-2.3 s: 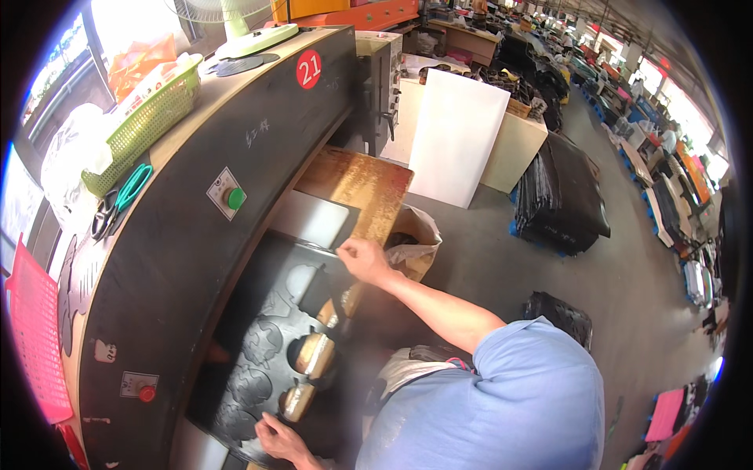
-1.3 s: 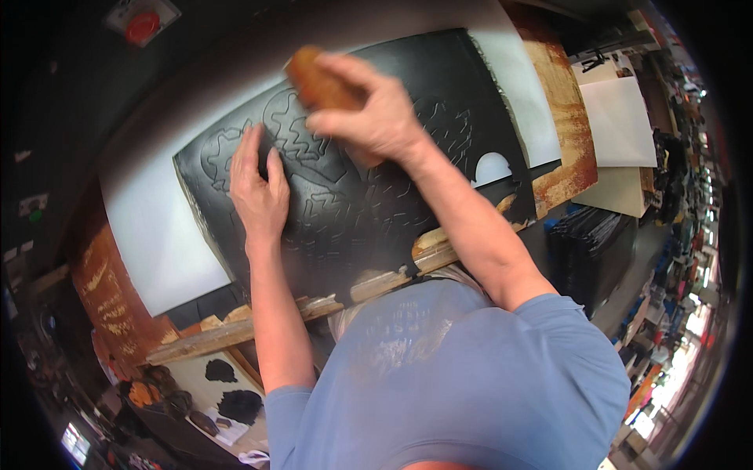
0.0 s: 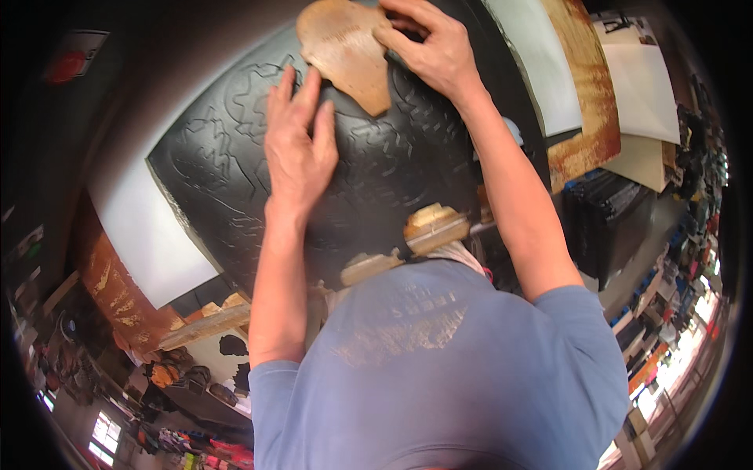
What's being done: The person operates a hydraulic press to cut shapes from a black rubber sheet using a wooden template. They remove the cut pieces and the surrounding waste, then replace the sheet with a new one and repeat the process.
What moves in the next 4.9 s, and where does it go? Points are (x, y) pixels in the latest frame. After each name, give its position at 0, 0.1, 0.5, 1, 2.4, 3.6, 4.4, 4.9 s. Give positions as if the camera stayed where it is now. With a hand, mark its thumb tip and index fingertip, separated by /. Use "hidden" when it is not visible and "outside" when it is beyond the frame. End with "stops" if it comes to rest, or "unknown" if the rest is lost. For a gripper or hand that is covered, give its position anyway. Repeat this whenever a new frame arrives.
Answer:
wooden cutting template: (346, 53) (348, 53) (346, 53) (336, 49) hidden (372, 34) (419, 23) (424, 19)
black rubber sheet: (341, 159) (341, 159) (341, 159) (341, 159) (355, 198) (338, 139) (352, 139) (334, 150)
white cutting board: (329, 147) (329, 147) (329, 147) (329, 147) (345, 163) (336, 124) stops
left hand: (327, 106)/(317, 72) (326, 109)/(320, 73) (322, 107)/(319, 74) (355, 236)/(362, 220) (374, 215)/(368, 219) (270, 120)/(262, 101) (279, 118)/(269, 97) (360, 241)/(364, 231)
right hand: (381, 33)/(384, 4) (378, 34)/(382, 3) (379, 34)/(379, 9) (470, 88)/(468, 81) (509, 127)/(516, 138) (363, 73)/(370, 1) (421, 54)/(411, 3) (452, 61)/(467, 30)

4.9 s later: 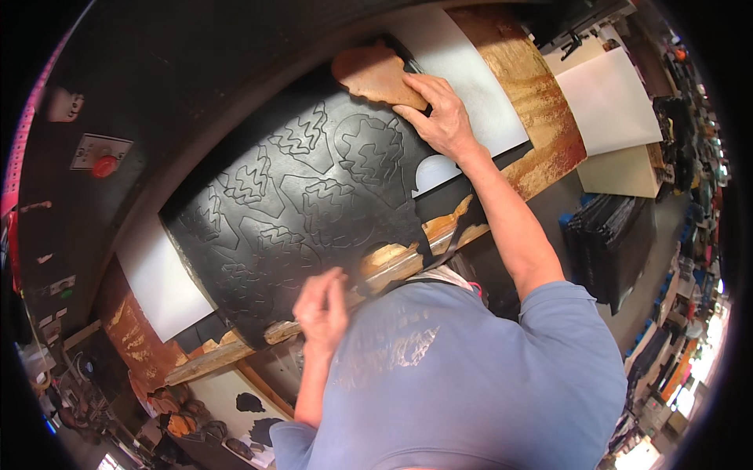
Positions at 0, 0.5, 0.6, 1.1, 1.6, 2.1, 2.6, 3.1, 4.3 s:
wooden cutting template: (376, 75) (388, 82) (391, 101) (391, 101) (391, 101) (391, 101) (391, 101) (412, 173) (447, 157)
black rubber sheet: (308, 200) (305, 206) (308, 208) (339, 213) (329, 216) (353, 210) (377, 260) (373, 261) (365, 265)
white cutting board: (306, 182) (304, 185) (304, 189) (323, 183) (315, 177) (331, 164) (351, 205) (355, 243) (355, 243)
left hand: (335, 278)/(337, 268) (347, 269)/(345, 263) (346, 266)/(343, 261) (341, 254)/(336, 250) (336, 247)/(329, 247) (346, 262)/(337, 261) (392, 321)/(380, 313) (333, 274)/(305, 261) (315, 272)/(296, 257)
right hand: (399, 108)/(407, 77) (415, 85)/(426, 65) (461, 50)/(463, 52) (491, 149)/(495, 164) (462, 162)/(466, 169) (464, 191)/(469, 196) (480, 251)/(488, 257) (469, 236)/(489, 206) (448, 205)/(469, 145)

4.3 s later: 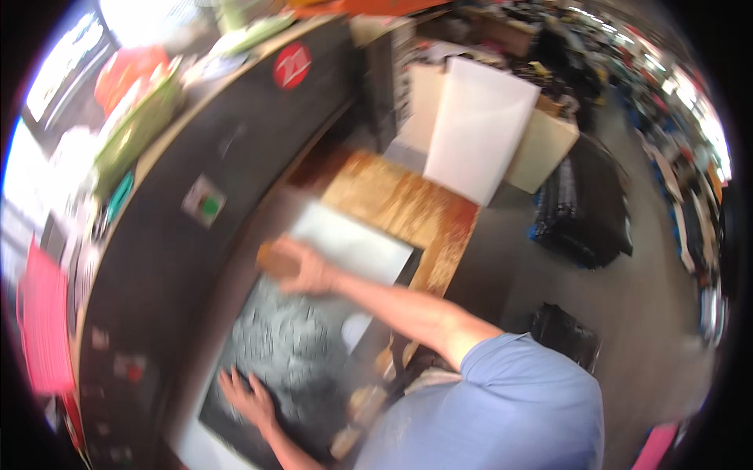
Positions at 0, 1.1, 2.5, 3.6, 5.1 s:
wooden cutting template: (280, 261) (330, 262) stops
black rubber sheet: (288, 364) (295, 376) (297, 379) (301, 391) (300, 378)
bunch of black rubber cutouts: hidden hidden outside (290, 413) (310, 447)
left hand: (248, 377)/(230, 368) (272, 468)/(268, 469) (244, 441)/(246, 434) (269, 429)/(269, 426) (257, 420)/(257, 417)
right hand: (283, 290)/(274, 245) (290, 351)/(281, 343) (303, 465)/(290, 466) (269, 410)/(264, 403) (329, 438)/(315, 441)

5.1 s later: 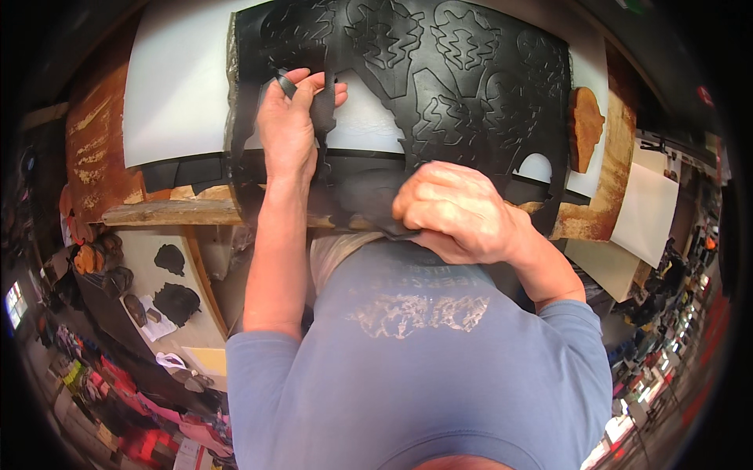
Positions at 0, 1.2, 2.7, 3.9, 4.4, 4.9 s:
black rubber sheet: (418, 106) (417, 103) (435, 114) stops
bunch of black rubber cutouts: (376, 200) (451, 115) (580, 180) (579, 144) (513, 114) (508, 109)
left hand: (310, 78)/(306, 73) (409, 83)/(409, 68) (377, 119)/(348, 77) (451, 123)/(441, 120) (465, 123)/(459, 124) (475, 120)/(473, 118)
right hand: (409, 216)/(415, 214) (433, 93)/(439, 64) (624, 178)/(632, 167) (569, 143)/(582, 128) (505, 141)/(525, 118) (500, 131)/(521, 112)

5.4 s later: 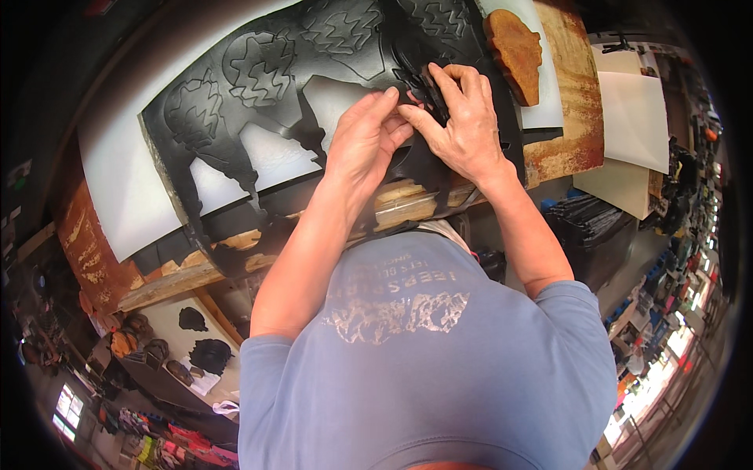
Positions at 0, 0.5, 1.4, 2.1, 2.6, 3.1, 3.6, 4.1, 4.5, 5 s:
black rubber sheet: (339, 117) (328, 117) (310, 116) (310, 116) (333, 105) (315, 126) (290, 131) (270, 141) (276, 131) (291, 117)
bunch of black rubber cutouts: (416, 73) (428, 77) (488, 65) (523, 22) (529, 14) outside (194, 109) (193, 104) (200, 84) (282, 13)
left hand: (389, 88)/(405, 95) (379, 91)/(400, 99) (466, 136)/(466, 100) (424, 128)/(430, 99) (466, 59)/(460, 51) (312, 98)/(299, 80) (162, 153)/(166, 147) (166, 131)/(181, 119) (173, 129)/(193, 114) (173, 136)/(187, 134)
right hand: (406, 111)/(433, 70) (440, 98)/(438, 71) (489, 83)/(495, 78) (520, 36)/(524, 30) (525, 22)/(529, 17) (443, 2)/outside (225, 110)/(198, 94) (203, 132)/(198, 84) (213, 103)/(217, 81) (290, 7)/(291, 7)

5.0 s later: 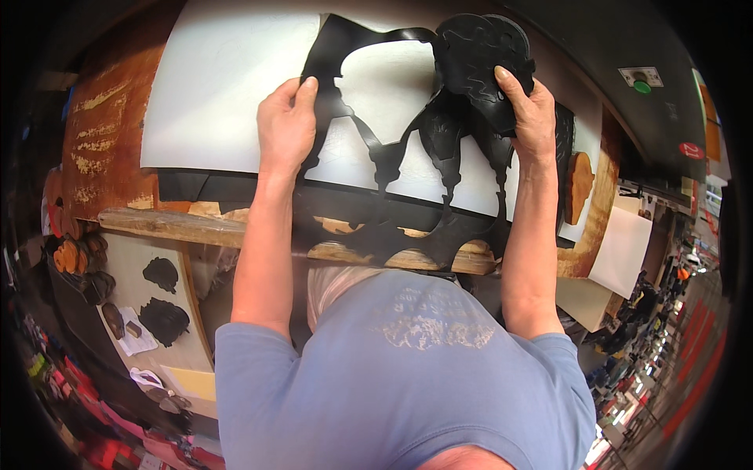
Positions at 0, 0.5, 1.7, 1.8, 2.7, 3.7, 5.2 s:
black rubber sheet: (441, 147) (444, 145) (439, 148) (441, 151) (447, 156) (453, 161) (442, 163)
bunch of black rubber cutouts: (485, 68) (480, 68) (524, 91) (567, 102) (441, 81) (536, 116) (634, 128)
left hand: (312, 80)/(318, 88) (333, 60)/(303, 33) (350, 51)/(369, 36) (348, 44)/(365, 22) (411, 77)/(418, 78) (401, 85)/(400, 74) (486, 120)/(480, 103)
right hand: (499, 73)/(489, 68) (494, 71)/(485, 66) (515, 103)/(525, 85) (559, 107)/(567, 95) (423, 100)/(460, 78) (543, 117)/(539, 110) (631, 130)/(629, 130)

